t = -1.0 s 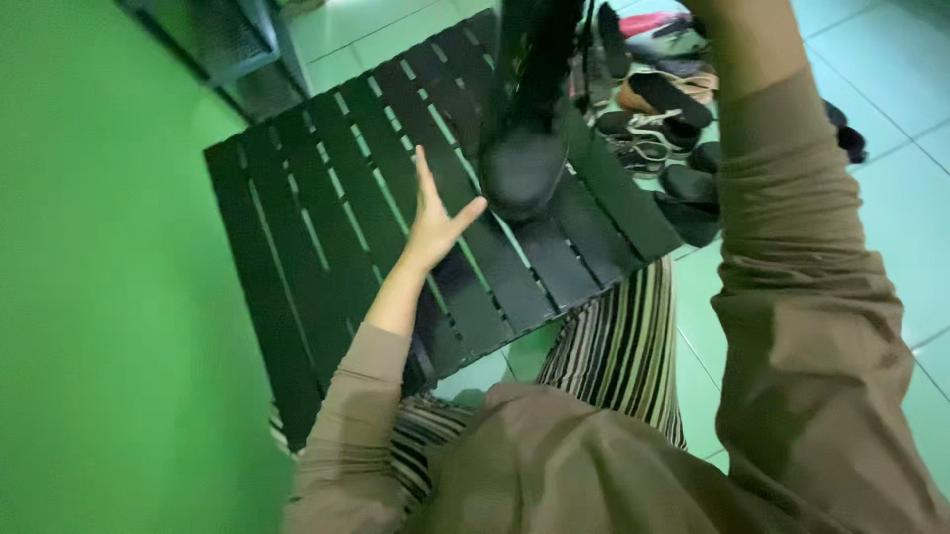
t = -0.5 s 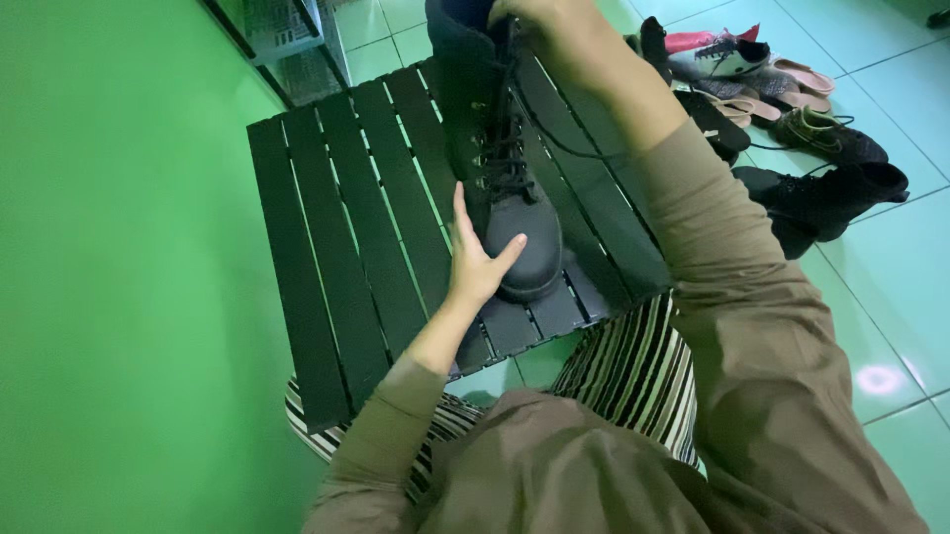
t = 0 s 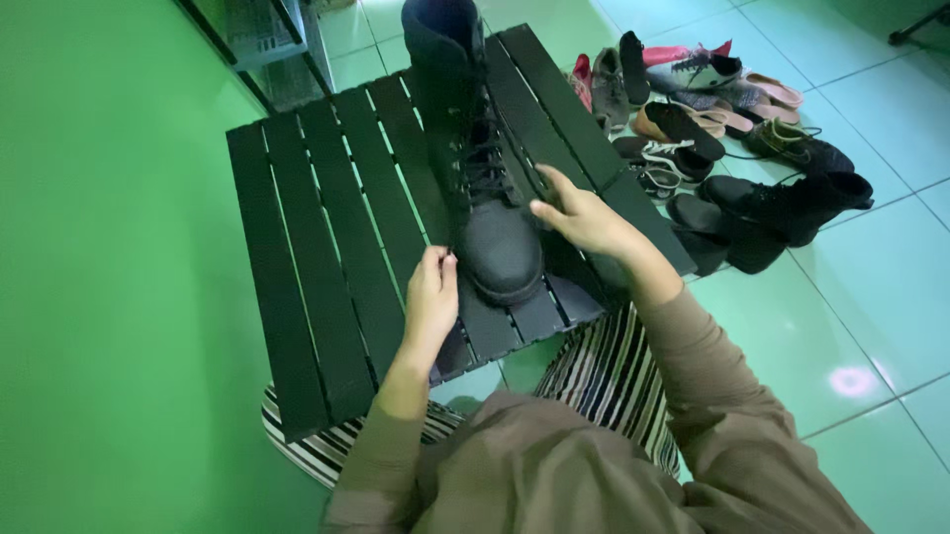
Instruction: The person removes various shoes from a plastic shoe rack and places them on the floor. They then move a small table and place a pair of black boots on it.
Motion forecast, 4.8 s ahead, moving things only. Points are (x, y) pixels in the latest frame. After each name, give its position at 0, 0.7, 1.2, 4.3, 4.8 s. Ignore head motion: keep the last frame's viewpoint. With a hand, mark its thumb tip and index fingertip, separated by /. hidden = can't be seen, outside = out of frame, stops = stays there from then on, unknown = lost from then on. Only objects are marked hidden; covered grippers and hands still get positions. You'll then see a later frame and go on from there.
black lace-up boot: (790, 203) (790, 203) (790, 203) (427, 291) (376, 250)
left hand: (450, 255)/(444, 249) (497, 275)/(493, 256) (515, 249)/(473, 194) (406, 388)/(354, 302) (407, 300)/(332, 249)
right hand: (537, 205)/(544, 167) (516, 250)/(537, 198) (611, 215)/(614, 192) unknown

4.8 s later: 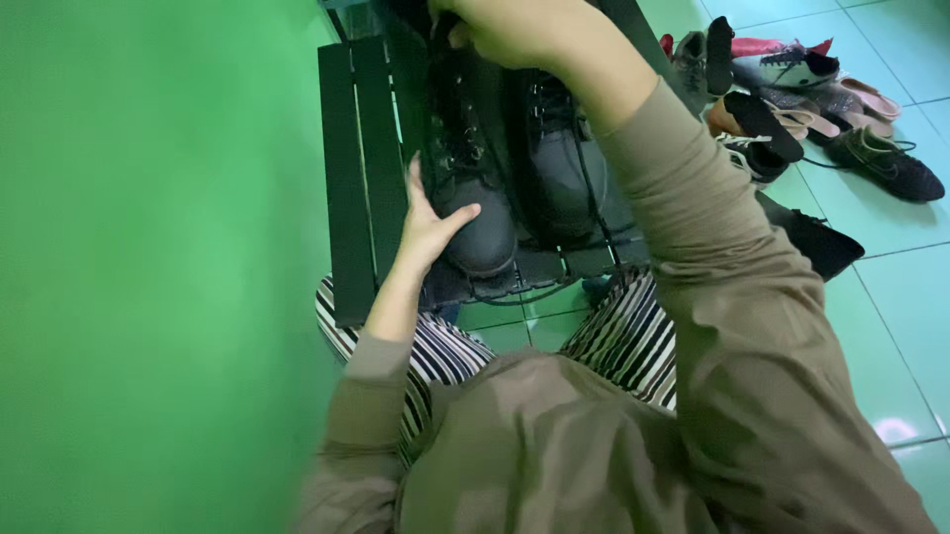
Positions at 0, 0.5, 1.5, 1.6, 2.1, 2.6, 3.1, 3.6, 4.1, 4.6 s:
black lace-up boot: (552, 111) (552, 111) (552, 111) (552, 111) (552, 111) (552, 111) (552, 111) (556, 86) (565, 94) (562, 84)
black lace-up boot: (463, 145) (483, 124) (483, 122) (483, 122) (483, 122) (483, 122) (483, 122) (479, 97) (479, 125) (474, 125)
left hand: (477, 209)/(417, 151) (501, 219)/(439, 165) (529, 243)/(479, 201) (538, 254)/(510, 226) (527, 246)/(520, 242) (548, 304)/(543, 290) (474, 229)/(431, 193) (505, 216)/(440, 167) (510, 240)/(441, 187) (454, 137)/(393, 91)
right hand: (449, 38)/(432, 7) (586, 89)/(603, 27) (582, 246)/(617, 189) (586, 251)/(614, 211) (579, 286)/(598, 285) (624, 246)/(633, 247) (613, 229)/(650, 179) (549, 213)/(601, 155) (557, 238)/(611, 179) (543, 125)/(561, 76)

